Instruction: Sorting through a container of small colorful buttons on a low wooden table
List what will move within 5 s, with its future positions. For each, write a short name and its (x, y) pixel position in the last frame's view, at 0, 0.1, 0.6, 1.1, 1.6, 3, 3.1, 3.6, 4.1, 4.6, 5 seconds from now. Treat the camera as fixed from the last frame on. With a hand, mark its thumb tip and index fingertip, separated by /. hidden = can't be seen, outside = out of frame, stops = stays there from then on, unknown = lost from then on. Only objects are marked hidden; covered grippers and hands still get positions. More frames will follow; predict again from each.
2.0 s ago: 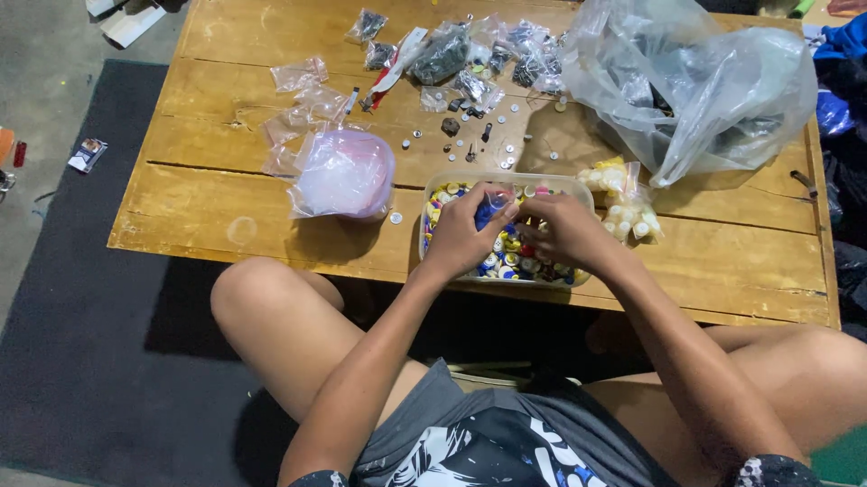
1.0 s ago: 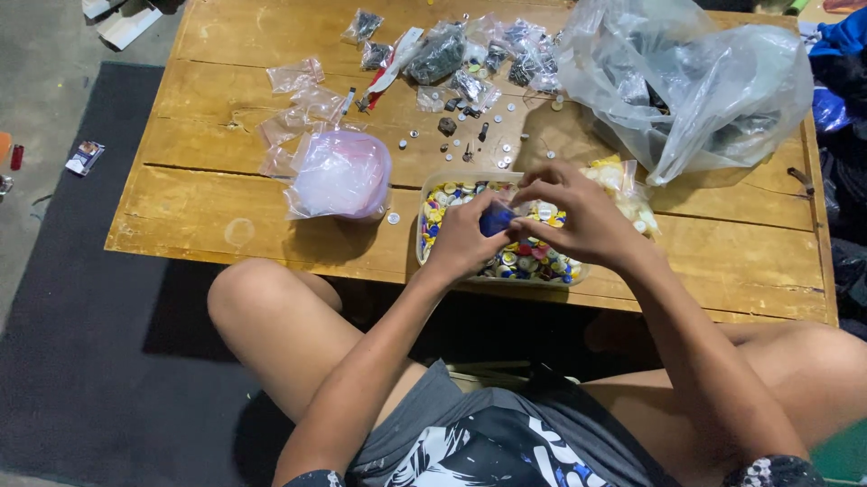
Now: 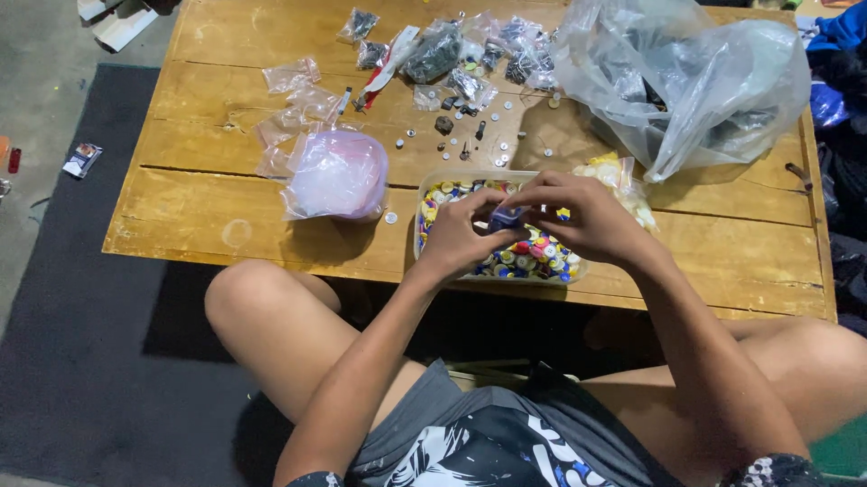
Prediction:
small clear zip bag of blue buttons: (505, 218) (508, 216) (503, 220) (502, 217) (503, 220) (487, 208) (489, 210) (489, 210) (489, 212) (496, 218) (505, 227)
left hand: (524, 235)/(515, 199) (526, 241)/(520, 193) (516, 234)/(515, 202) (505, 232)/(514, 205) (499, 229)/(518, 199) (515, 214)/(502, 196) (517, 216)/(502, 197) (517, 217)/(504, 196) (517, 219)/(504, 198) (516, 232)/(509, 209) (518, 240)/(514, 215)
right hand: (522, 218)/(505, 202) (529, 210)/(513, 195) (525, 221)/(509, 202) (521, 219)/(505, 203) (525, 221)/(507, 202) (537, 263)/(542, 270) (532, 266)/(538, 265) (522, 273)/(516, 256) (531, 239)/(520, 234) (539, 208)/(527, 195) (532, 212)/(514, 200)

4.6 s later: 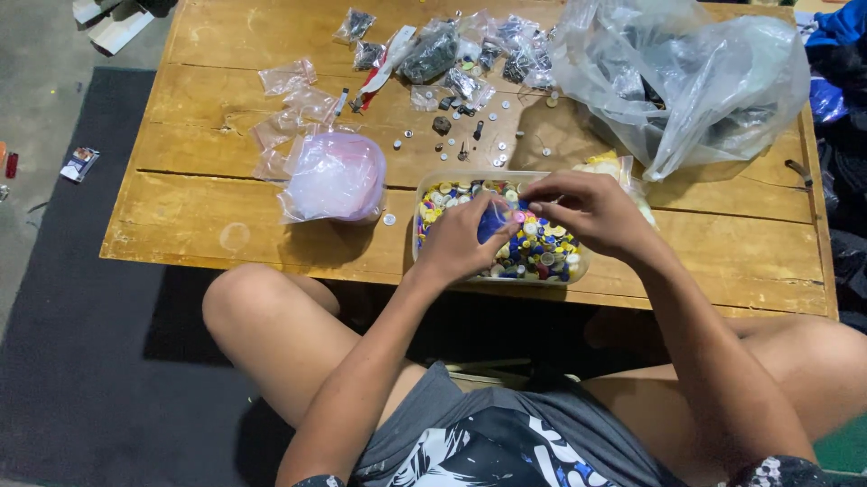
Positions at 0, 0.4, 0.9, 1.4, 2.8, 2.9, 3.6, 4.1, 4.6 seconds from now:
small clear zip bag of blue buttons: (493, 219) (502, 227) (487, 213) (487, 215) (510, 223) (505, 218) (480, 206) stops
left hand: (514, 232)/(506, 209) (516, 241)/(511, 215) (507, 219)/(505, 205) (509, 219)/(505, 206) (509, 242)/(526, 208) (510, 233)/(519, 199) (505, 208)/(501, 189) (495, 204)/(493, 187) (498, 205)/(493, 188)
right hand: (536, 208)/(524, 195) (529, 213)/(511, 201) (525, 241)/(512, 234) (526, 246)/(522, 239) (550, 206)/(529, 190) (555, 200)/(538, 182) (525, 259)/(523, 240) (491, 263)/(481, 250) (506, 256)/(491, 253)

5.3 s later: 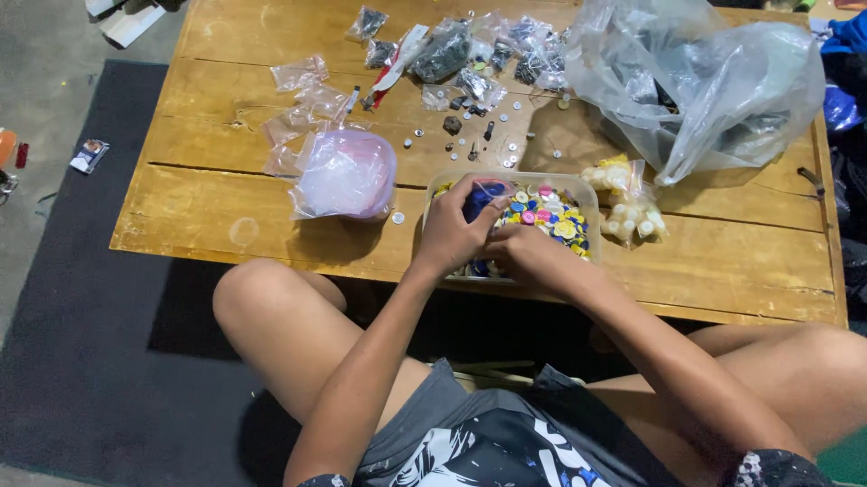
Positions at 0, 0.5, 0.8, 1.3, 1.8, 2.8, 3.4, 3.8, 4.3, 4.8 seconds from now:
small clear zip bag of blue buttons: (482, 199) (480, 198) (485, 201) (517, 231) (518, 229) (486, 202) (483, 199) (493, 205) (513, 226) (494, 210)
left hand: (506, 202)/(503, 186) (499, 201)/(497, 186) (509, 202)/(507, 184) (527, 244)/(532, 218) (528, 239)/(533, 218) (508, 198)/(506, 186) (505, 193)/(503, 184) (513, 206)/(510, 193) (527, 234)/(530, 212) (523, 210)/(515, 198)
right hand: (487, 266)/(481, 264) (482, 274)/(481, 265) (522, 244)/(514, 239) (545, 224)/(536, 205) (565, 204)/(545, 189) (494, 261)/(498, 257) (516, 253)/(506, 247) (538, 221)/(526, 208) (543, 207)/(532, 192) (544, 219)/(533, 214)

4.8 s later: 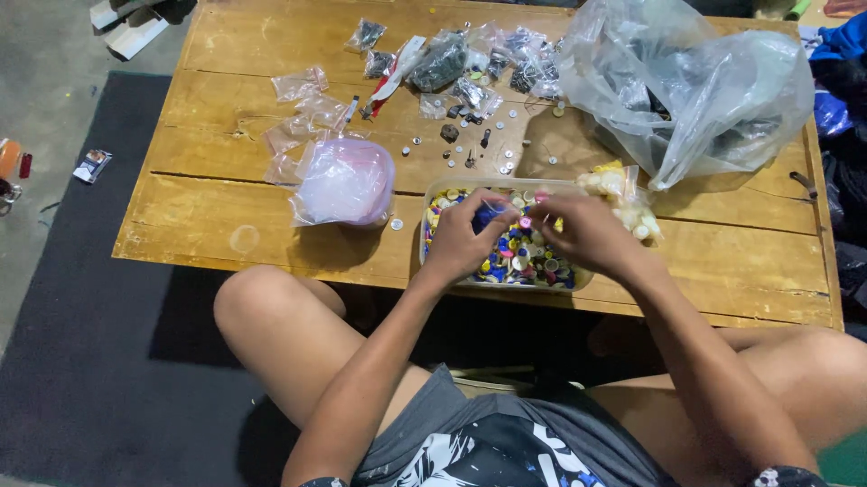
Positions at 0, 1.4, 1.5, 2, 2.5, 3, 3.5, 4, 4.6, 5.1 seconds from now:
small clear zip bag of blue buttons: (489, 215) (504, 225) (504, 225) (482, 205) (479, 205) (478, 205) (478, 206) (477, 205) (493, 218) (506, 232)
left hand: (517, 215)/(510, 204) (521, 246)/(520, 211) (525, 241)/(520, 206) (508, 208)/(499, 191) (501, 203)/(496, 190) (501, 201)/(495, 187) (504, 203)/(498, 189) (501, 203)/(495, 188) (513, 227)/(510, 204) (518, 249)/(522, 218)
right hand: (539, 224)/(528, 219) (549, 201)/(541, 191) (550, 198)/(543, 190) (517, 263)/(509, 246) (527, 245)/(531, 238) (519, 255)/(515, 242) (527, 220)/(522, 215) (503, 232)/(504, 229) (542, 210)/(530, 199) (536, 215)/(524, 200)

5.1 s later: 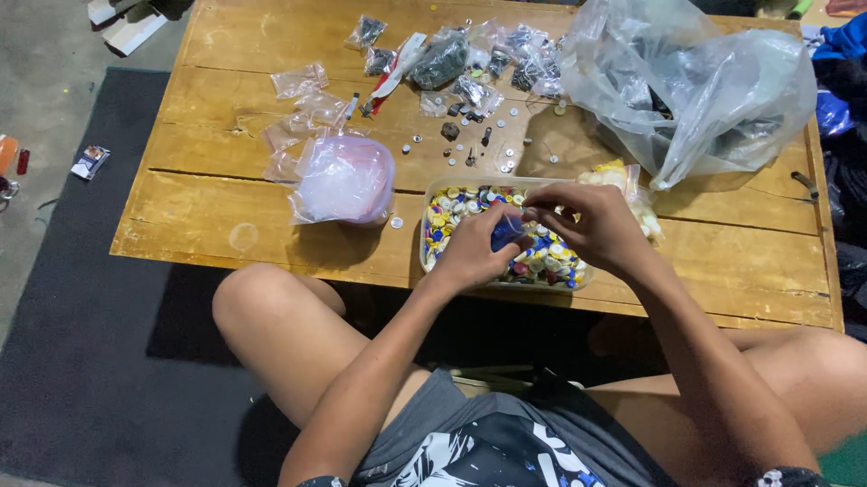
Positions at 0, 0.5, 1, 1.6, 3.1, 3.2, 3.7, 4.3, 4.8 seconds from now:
small clear zip bag of blue buttons: (507, 231) (510, 226) (506, 213) (497, 216) (512, 236) (513, 236) (514, 237) (501, 217) (501, 219)
left hand: (518, 248)/(522, 216) (524, 247)/(527, 207) (527, 232)/(515, 196) (521, 226)/(510, 207) (525, 250)/(526, 227) (528, 250)/(527, 228) (522, 247)/(528, 228) (516, 218)/(517, 212) (517, 215)/(518, 212)
right hand: (536, 214)/(525, 199) (548, 200)/(543, 192) (549, 252)/(536, 230) (536, 233)/(529, 225) (538, 218)/(521, 198) (540, 213)/(526, 196) (541, 211)/(529, 193) (554, 251)/(547, 241) (542, 236)/(535, 233)

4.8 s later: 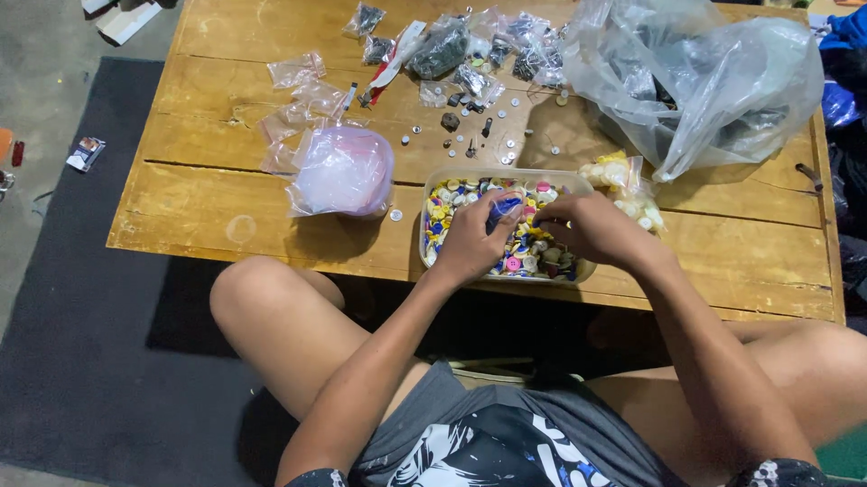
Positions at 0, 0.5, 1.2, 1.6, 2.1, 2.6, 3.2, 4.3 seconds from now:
small clear zip bag of blue buttons: (503, 211) (507, 216) (515, 229) (516, 230) (519, 229) (507, 216) (528, 223) (538, 229)
left hand: (519, 207)/(520, 204) (523, 217)/(521, 207) (521, 236)/(529, 217) (522, 236)/(530, 220) (527, 236)/(533, 219) (534, 224)/(525, 207) (543, 242)/(540, 207) (545, 246)/(543, 234)
right hand: (545, 229)/(537, 225) (553, 212)/(547, 205) (543, 220)/(534, 214) (536, 220)/(538, 218) (541, 205)/(547, 207) (549, 218)/(549, 221) (554, 223)/(546, 208) (547, 232)/(543, 212)

